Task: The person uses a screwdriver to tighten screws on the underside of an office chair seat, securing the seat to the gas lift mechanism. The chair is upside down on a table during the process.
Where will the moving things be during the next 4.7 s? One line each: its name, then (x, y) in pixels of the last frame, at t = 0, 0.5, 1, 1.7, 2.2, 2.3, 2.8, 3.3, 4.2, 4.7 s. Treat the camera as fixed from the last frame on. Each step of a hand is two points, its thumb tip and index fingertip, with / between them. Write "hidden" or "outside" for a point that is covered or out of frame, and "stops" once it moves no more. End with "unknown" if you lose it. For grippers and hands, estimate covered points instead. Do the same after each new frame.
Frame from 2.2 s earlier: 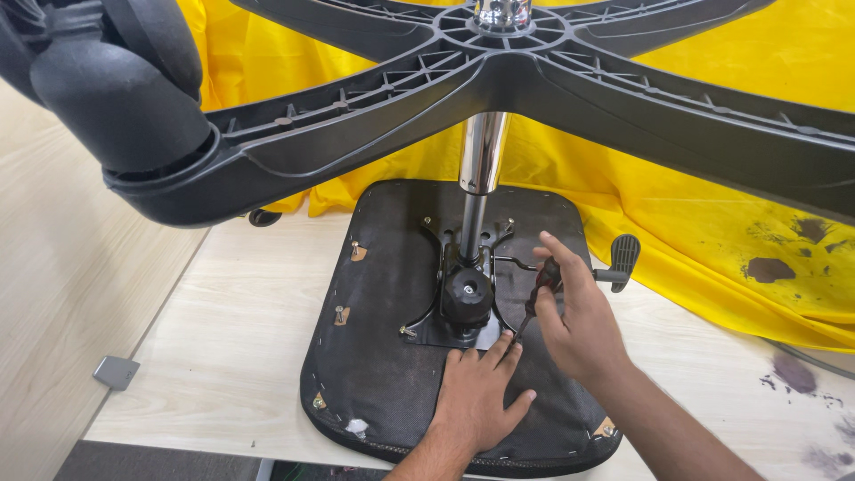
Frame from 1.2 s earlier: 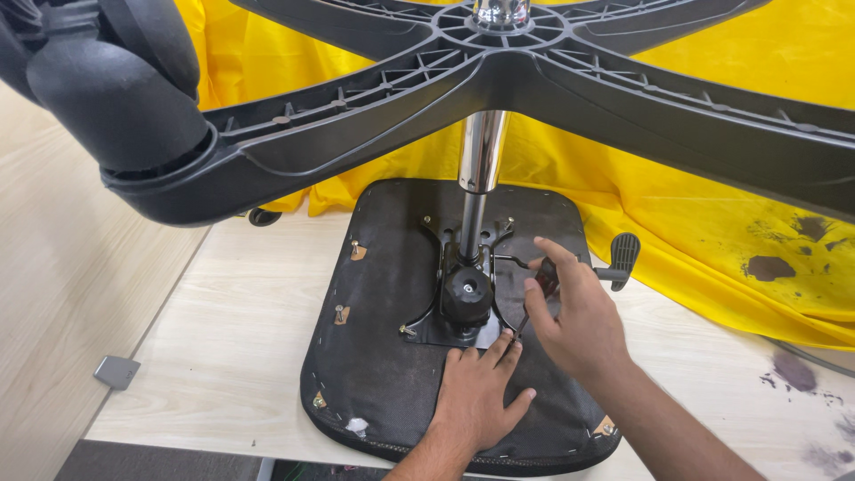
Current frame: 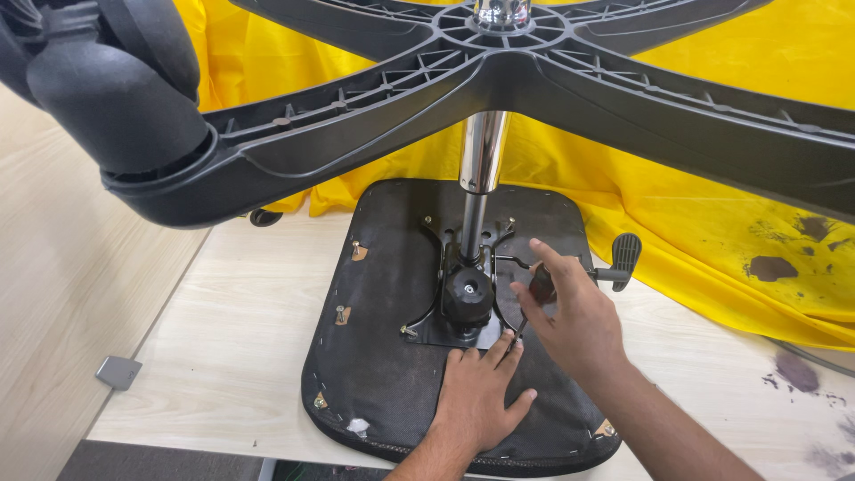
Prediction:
right hand: (519, 292)/(537, 243) (528, 286)/(541, 236) (525, 290)/(539, 237) (526, 290)/(539, 238) (522, 288)/(539, 241) (527, 291)/(538, 241) (531, 284)/(534, 240) (522, 287)/(534, 243) (538, 290)/(537, 239) (521, 291)/(541, 248)

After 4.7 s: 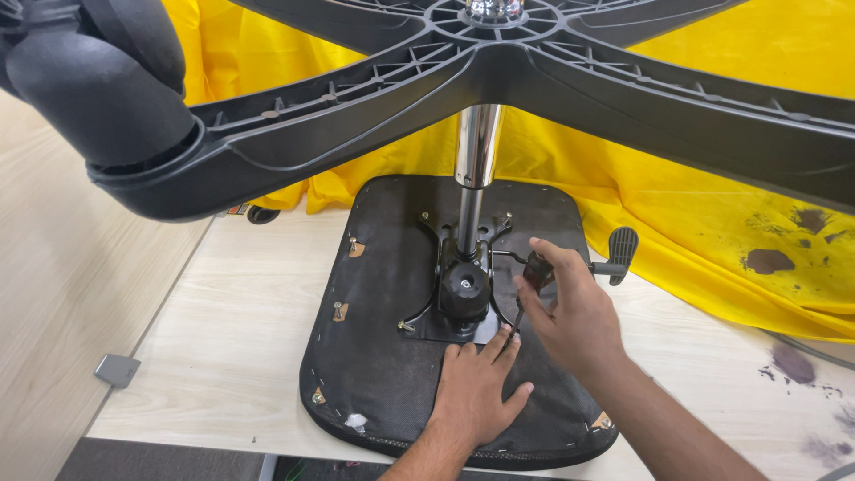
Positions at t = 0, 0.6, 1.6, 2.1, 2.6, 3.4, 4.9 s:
dark-handled screwdriver: (533, 279) (535, 277) (541, 279) (541, 285) (543, 279) (542, 287) (524, 300)
right hand: (519, 290)/(539, 245) (527, 286)/(546, 240) (537, 290)/(542, 240) (526, 293)/(542, 245) (537, 286)/(548, 235) (526, 289)/(539, 243) (518, 265)/(534, 243)

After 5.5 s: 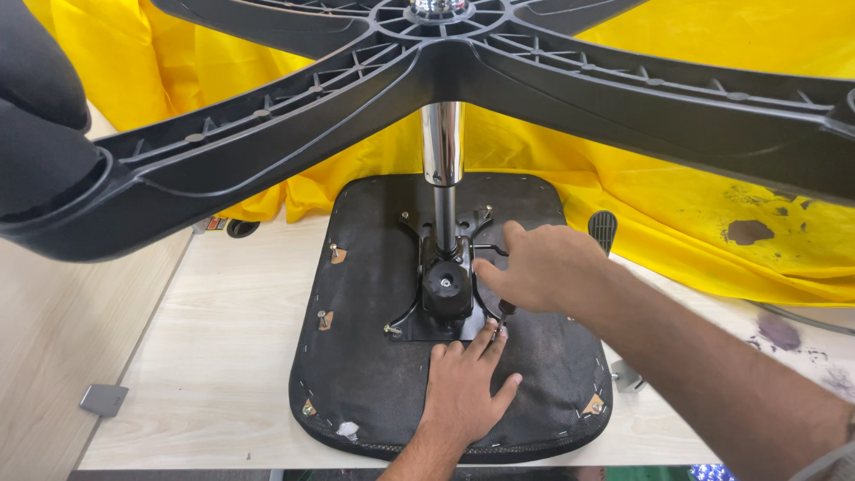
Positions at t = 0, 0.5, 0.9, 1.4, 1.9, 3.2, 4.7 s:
dark-handled screwdriver: (506, 305) (507, 292) (505, 289) (502, 301) (504, 285) (497, 315) (506, 304)
right hand: (483, 261)/(519, 249) (501, 290)/(487, 270) (494, 286)/(487, 258) (484, 279)/(492, 269) (505, 304)/(498, 268) (490, 283)/(508, 247) (487, 267)/(516, 281)

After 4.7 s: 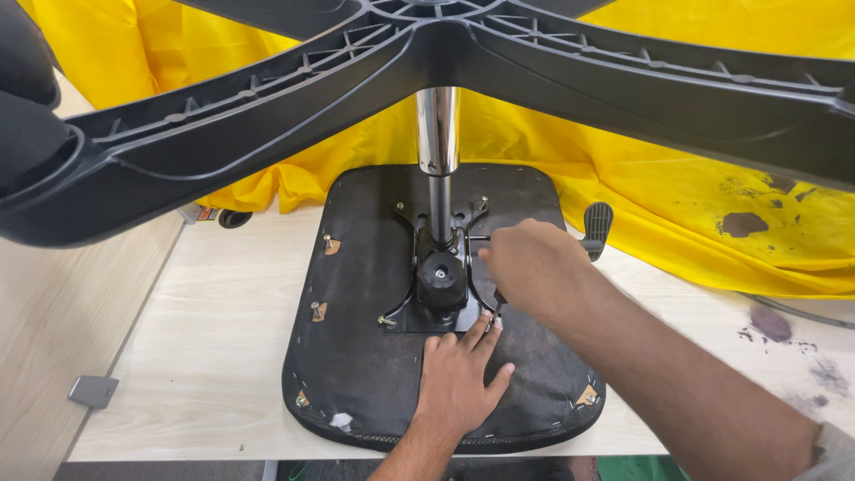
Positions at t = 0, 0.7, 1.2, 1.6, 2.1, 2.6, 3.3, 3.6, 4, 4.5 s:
dark-handled screwdriver: (500, 295) (494, 316) (499, 302) (496, 311) (499, 302) (503, 292) (503, 288) (500, 274) (503, 289) (502, 285)
right hand: (481, 258)/(510, 272) (477, 275)/(501, 257) (478, 250)/(497, 261) (496, 290)/(497, 254) (475, 270)/(471, 249) (482, 251)/(501, 257) (486, 247)/(514, 269) (501, 284)/(488, 248) (488, 249)/(523, 261) (485, 232)/(505, 248)

